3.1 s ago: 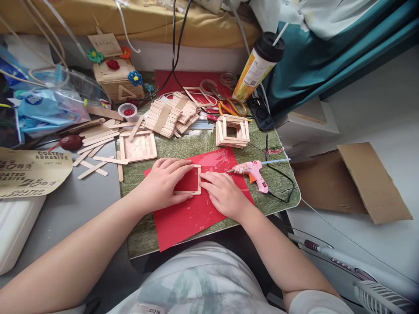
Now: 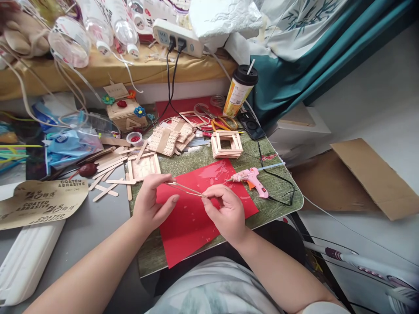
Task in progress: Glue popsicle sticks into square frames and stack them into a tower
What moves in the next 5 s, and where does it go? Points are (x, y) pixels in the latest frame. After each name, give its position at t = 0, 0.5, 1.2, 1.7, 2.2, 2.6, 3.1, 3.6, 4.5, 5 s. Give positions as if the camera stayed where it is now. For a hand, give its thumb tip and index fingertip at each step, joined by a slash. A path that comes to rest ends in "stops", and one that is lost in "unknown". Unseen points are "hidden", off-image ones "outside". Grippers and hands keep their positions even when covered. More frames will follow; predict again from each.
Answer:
single square popsicle-stick frame: (187, 189) (189, 195) (190, 194) stops
left hand: (176, 196)/(171, 177) (174, 195)/(177, 193) stops

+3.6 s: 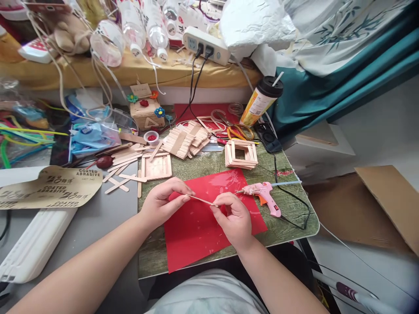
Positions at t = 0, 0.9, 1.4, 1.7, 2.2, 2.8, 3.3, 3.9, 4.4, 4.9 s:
single square popsicle-stick frame: (202, 200) (206, 201) (204, 200) (203, 200) (203, 199) (193, 205) (180, 176) (186, 179) (187, 180) (185, 185)
left hand: (188, 198)/(190, 197) (191, 199)/(192, 197) (189, 199)/(191, 197) (188, 199)/(190, 196) (189, 197)/(191, 192) (185, 200)/(182, 184) (188, 198)/(191, 183) (188, 196)/(194, 191) (188, 198)/(198, 193) (192, 198)/(195, 198)
right hand: (214, 206)/(215, 205) (220, 207)/(223, 206) (217, 207)/(219, 207) (216, 207)/(218, 206) (217, 204)/(220, 204) (208, 207)/(208, 208) (181, 196)/(187, 190) (202, 192)/(205, 180) (200, 193)/(200, 185) (195, 203)/(193, 196)

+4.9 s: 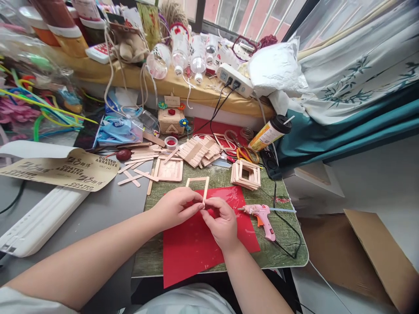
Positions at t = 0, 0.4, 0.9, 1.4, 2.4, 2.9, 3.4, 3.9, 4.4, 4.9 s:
right hand: (203, 209)/(203, 203) (204, 209)/(205, 202) (206, 207)/(210, 196) (205, 205)/(205, 200) (209, 201)/(206, 204) (217, 200)/(210, 208) (211, 203)/(214, 195) (206, 201)/(204, 200) (210, 201)/(206, 205) (222, 198)/(216, 209)

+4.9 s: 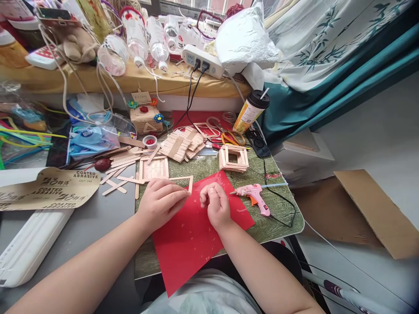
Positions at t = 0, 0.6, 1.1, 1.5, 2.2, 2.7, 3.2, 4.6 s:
single square popsicle-stick frame: (179, 187) (182, 188) (191, 189) (193, 188) (191, 188) (191, 189) (181, 179) (198, 189)
left hand: (184, 196)/(189, 195) (185, 199)/(191, 197) (180, 189)/(180, 184) (178, 190)/(180, 187) (178, 191)/(178, 188) (177, 190)/(178, 189) (170, 180)/(169, 177) (181, 185)/(180, 187)
right hand: (209, 188)/(205, 199) (193, 199)/(191, 195) (209, 191)/(207, 191) (211, 189)/(209, 187) (208, 189)/(205, 186) (207, 189)/(205, 189) (209, 190)/(211, 180) (207, 200)/(208, 200)

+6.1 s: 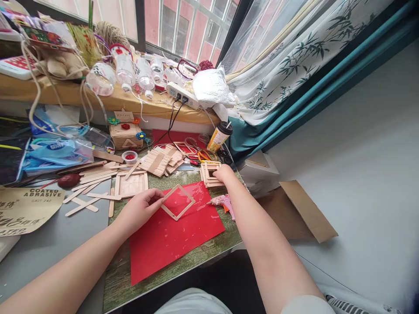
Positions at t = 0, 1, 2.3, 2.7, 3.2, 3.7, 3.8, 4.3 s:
stack of square popsicle-stick frames: (211, 174) (203, 176) (200, 177) (198, 177) stops
right hand: (215, 175)/(215, 171) (207, 174)/(206, 169) (202, 174)/(203, 171) (213, 191)/(201, 180) (206, 191)/(203, 185) (206, 189)/(205, 187) (207, 187)/(206, 186) (201, 190)/(202, 192)

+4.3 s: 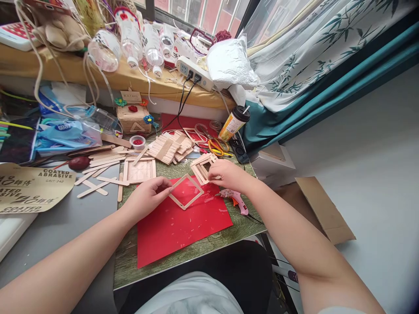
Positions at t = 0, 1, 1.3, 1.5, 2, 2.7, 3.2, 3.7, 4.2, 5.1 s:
right hand: (210, 180)/(211, 183) (215, 174)/(215, 176) (218, 181)/(218, 181) (218, 181)/(217, 181) (217, 180)/(215, 179) (219, 180)/(219, 180) (215, 178)/(213, 178) (216, 176)/(214, 177) stops

